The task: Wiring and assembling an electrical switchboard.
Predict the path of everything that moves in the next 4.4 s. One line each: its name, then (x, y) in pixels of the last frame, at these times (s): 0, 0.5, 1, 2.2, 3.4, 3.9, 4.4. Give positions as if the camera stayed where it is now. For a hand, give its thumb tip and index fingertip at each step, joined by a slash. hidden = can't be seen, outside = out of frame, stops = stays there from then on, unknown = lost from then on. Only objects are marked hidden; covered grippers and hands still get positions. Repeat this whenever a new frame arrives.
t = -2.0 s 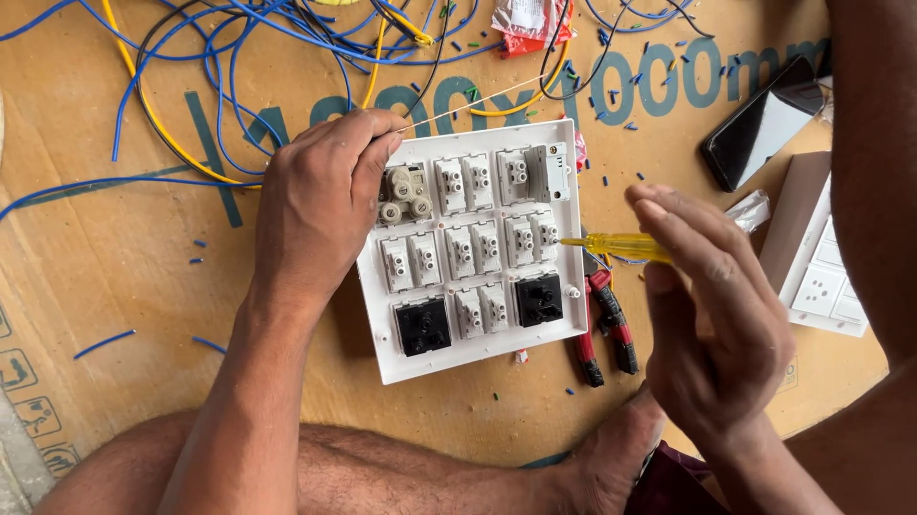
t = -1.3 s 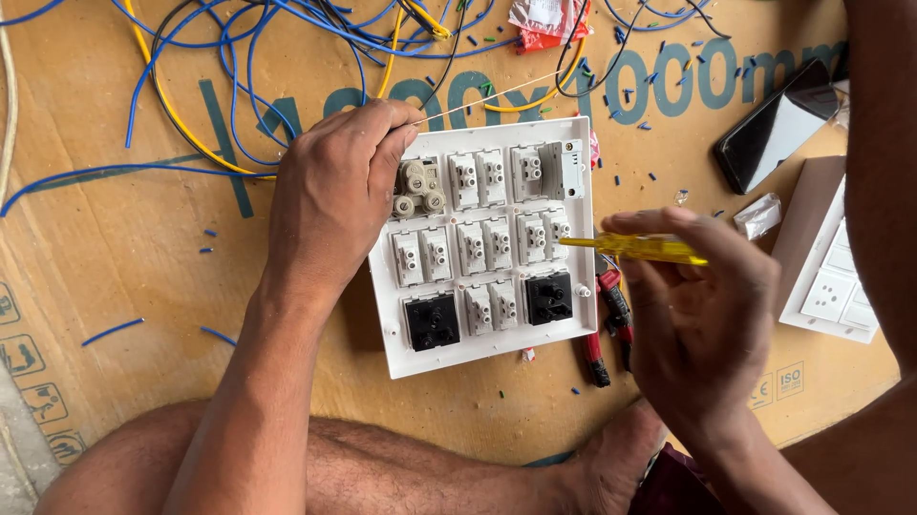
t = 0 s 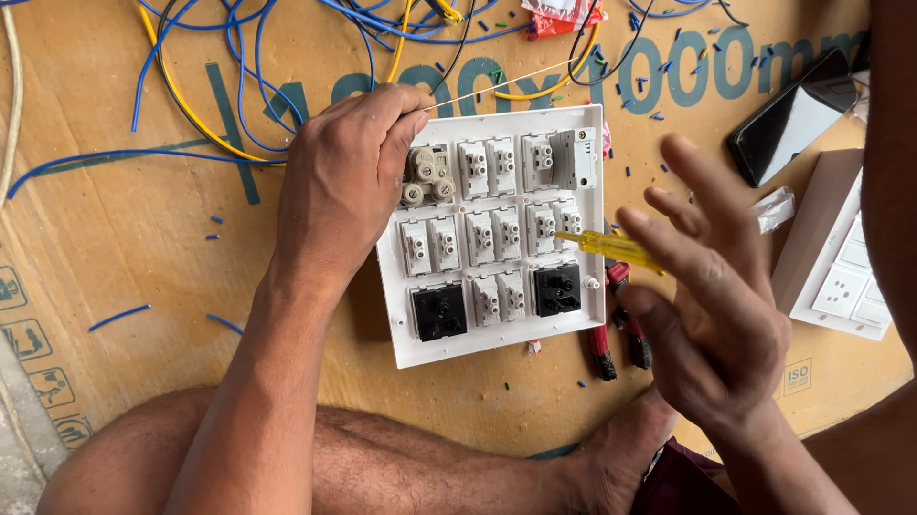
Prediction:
yellow screwdriver: (619, 249) (628, 239) (624, 240) (626, 237) (627, 236) (593, 255) (556, 259)
right hand: (635, 268)/(647, 215) (650, 258)/(660, 208) (636, 279)/(658, 236) (650, 276)/(654, 218) (623, 267)/(668, 189) (594, 267)/(635, 229) (554, 291)/(567, 260)

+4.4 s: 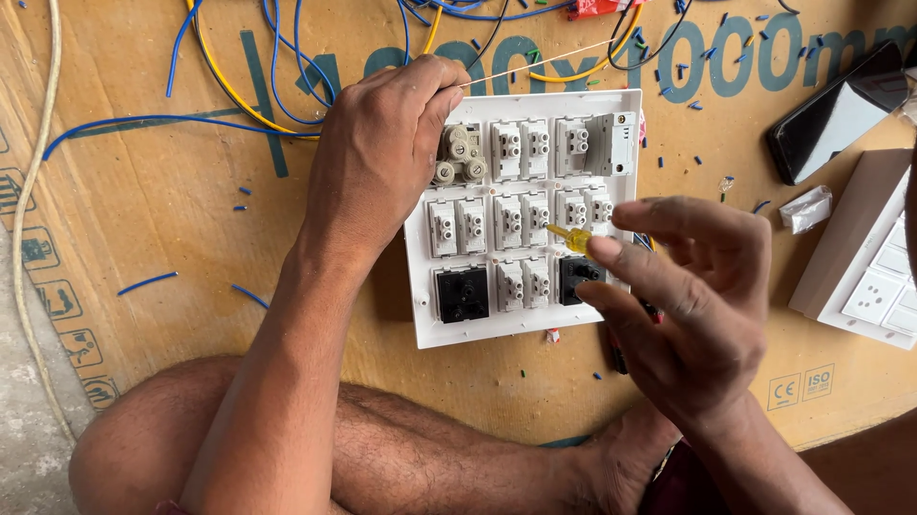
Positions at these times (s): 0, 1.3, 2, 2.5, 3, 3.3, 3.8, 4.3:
yellow screwdriver: (590, 246) (610, 231) (601, 247) (616, 239) (616, 240) (619, 228) (623, 236) (592, 247)
right hand: (585, 279)/(604, 246) (644, 247)/(652, 207) (622, 284)/(643, 246) (650, 267)/(652, 227) (641, 260)/(663, 203) (646, 241)/(668, 206) (627, 249)/(676, 212) (598, 255)/(635, 216)

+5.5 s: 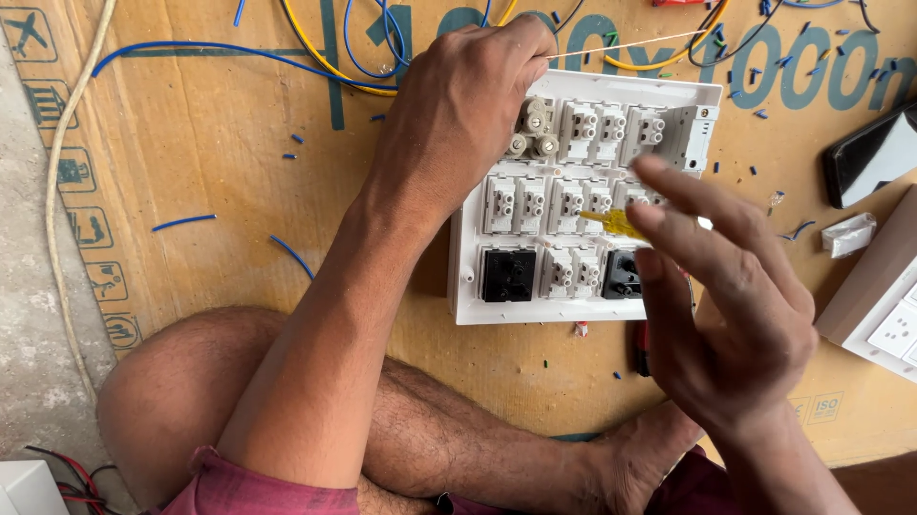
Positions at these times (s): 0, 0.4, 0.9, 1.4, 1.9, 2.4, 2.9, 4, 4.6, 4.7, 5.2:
yellow screwdriver: (628, 225) (659, 220) (669, 228) (658, 232) (671, 220) (653, 236) (667, 222) (659, 222) (627, 226) (627, 226) (598, 229)
left hand: (549, 60)/(531, 64) (551, 53)/(531, 58) (549, 55)/(532, 58) (551, 55)/(534, 55) (551, 53)/(534, 56) (551, 52)/(534, 56) (548, 52)/(533, 64) (555, 54)/(533, 69) (554, 54)/(543, 38) stops
right hand: (624, 249)/(638, 222) (665, 264)/(706, 187) (699, 238)/(700, 198) (677, 249)/(695, 220) (702, 252)/(722, 193) (701, 234)/(725, 203) (711, 246)/(738, 189) (638, 246)/(712, 201) (607, 228)/(683, 198) (611, 228)/(673, 202) (578, 247)/(614, 203)

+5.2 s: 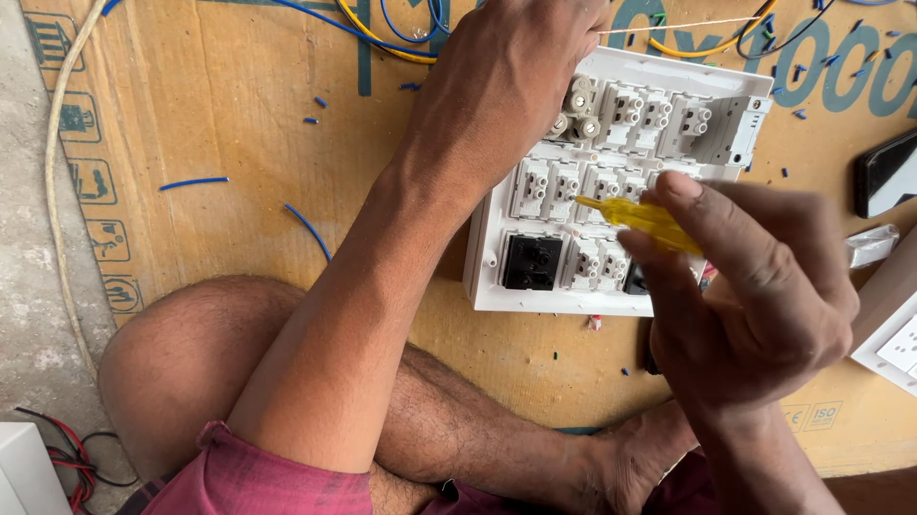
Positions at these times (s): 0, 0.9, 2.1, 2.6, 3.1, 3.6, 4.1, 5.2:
yellow screwdriver: (645, 220) (651, 218) (656, 210) (651, 221) (668, 206) (659, 220) (674, 219) (677, 220)
left hand: (602, 29)/(592, 11) (591, 27)/(581, 30) (590, 29)/(581, 18) (586, 33)/(574, 25) (591, 32)/(571, 32) (598, 26)/(573, 38) stops
right hand: (617, 239)/(669, 194) (695, 239)/(710, 198) (685, 250)/(699, 200) (678, 227)/(711, 204) (713, 220)/(757, 173) (700, 226)/(746, 193) (700, 229)/(749, 191) (688, 229)/(748, 200)

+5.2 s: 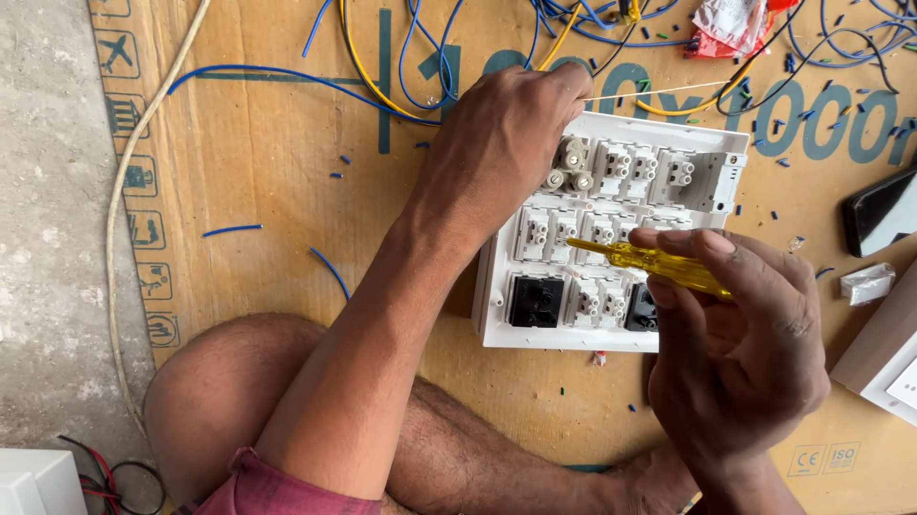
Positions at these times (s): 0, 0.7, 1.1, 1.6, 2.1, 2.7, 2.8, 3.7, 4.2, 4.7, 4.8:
yellow screwdriver: (651, 263) (587, 255) (562, 256) (571, 256) (586, 253) (589, 250) (590, 262) (587, 251) (593, 254) (595, 247) (587, 257)
left hand: (585, 97)/(564, 107) (577, 100)/(558, 107) (576, 100)/(559, 105) (574, 95)/(557, 102) (573, 90)/(560, 101) (572, 92)/(560, 102) (571, 90)/(559, 100) (576, 85)/(560, 100) (565, 87)/(557, 104) stops
right hand: (663, 270)/(706, 247) (587, 270)/(609, 245) (549, 278)/(572, 258) (596, 282)/(593, 251) (608, 265)/(609, 227) (619, 260)/(630, 226) (605, 268)/(634, 237) (594, 292)/(619, 231) (617, 266)/(635, 228) (607, 261)/(624, 245) (607, 259)/(622, 248)

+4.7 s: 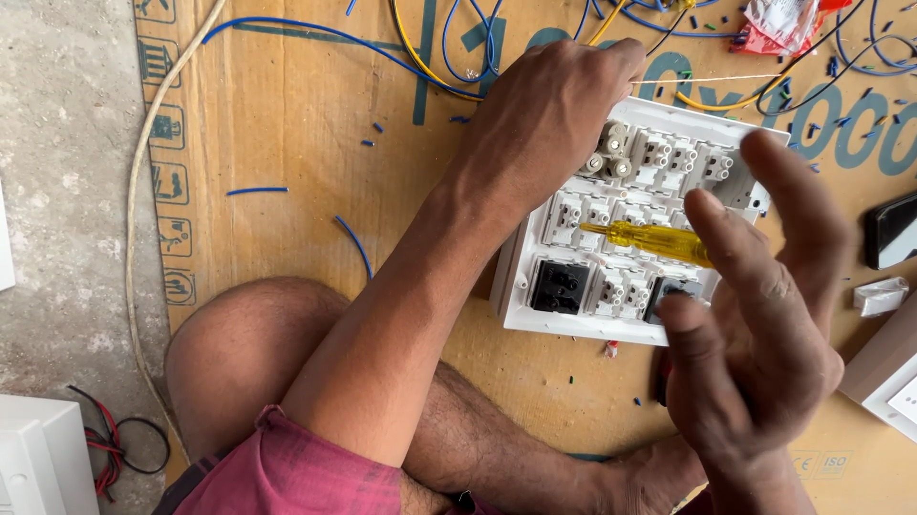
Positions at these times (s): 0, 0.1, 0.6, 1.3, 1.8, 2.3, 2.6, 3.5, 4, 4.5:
yellow screwdriver: (651, 240) (639, 250) (809, 337) (672, 373) (668, 376) (656, 372) (651, 374) (642, 376) stops
bare copper wire: (705, 79) (707, 78) (726, 19) (457, 146) (437, 142) (447, 137) (449, 138) (459, 139) stops
left hand: (618, 72)/(607, 90) (617, 69)/(604, 87) (614, 30)/(606, 28) (358, 142)/(365, 127) (347, 134)/(349, 121) (348, 130)/(350, 116) (348, 127)/(351, 114) (356, 131)/(358, 117) stops
right hand: (662, 255)/(683, 240) (661, 254)/(680, 244) outside (753, 343)/(734, 299) (746, 344)/(729, 305) (730, 344)/(713, 306) (726, 343)/(707, 304) (714, 344)/(693, 304) stops

